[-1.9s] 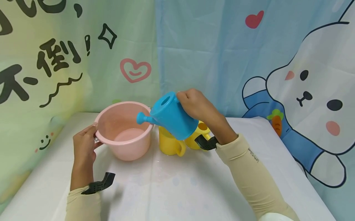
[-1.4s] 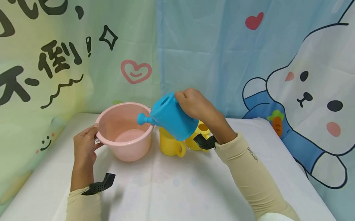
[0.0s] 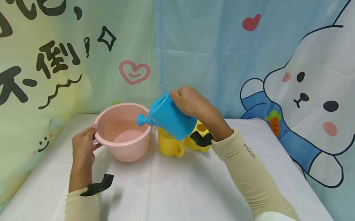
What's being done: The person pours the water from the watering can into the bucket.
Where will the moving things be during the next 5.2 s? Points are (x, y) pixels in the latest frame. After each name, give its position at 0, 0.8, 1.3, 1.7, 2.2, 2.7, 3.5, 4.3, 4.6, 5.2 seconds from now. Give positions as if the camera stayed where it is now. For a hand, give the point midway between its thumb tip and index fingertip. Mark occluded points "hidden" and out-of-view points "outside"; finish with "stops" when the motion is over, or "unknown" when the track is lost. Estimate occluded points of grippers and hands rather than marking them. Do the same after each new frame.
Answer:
right hand: (182, 98) (180, 97) (178, 97) (177, 97) (176, 95) (175, 95) (174, 95) (173, 94) (173, 95) (169, 97)

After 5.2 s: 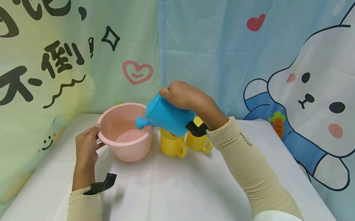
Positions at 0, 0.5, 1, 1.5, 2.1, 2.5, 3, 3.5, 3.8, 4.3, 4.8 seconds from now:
right hand: (172, 97) (173, 97) (174, 97) (173, 96) (176, 97) (174, 97) (176, 97) (175, 97) (174, 97) (176, 98) (179, 100)

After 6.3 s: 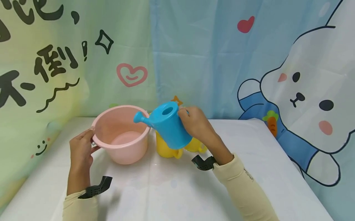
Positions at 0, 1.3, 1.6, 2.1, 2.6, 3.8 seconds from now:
blue watering can: (171, 125) (178, 120) (194, 114) (224, 108) (227, 121) (220, 134)
right hand: (189, 115) (203, 116) (218, 112) (243, 114) (243, 124) (232, 138)

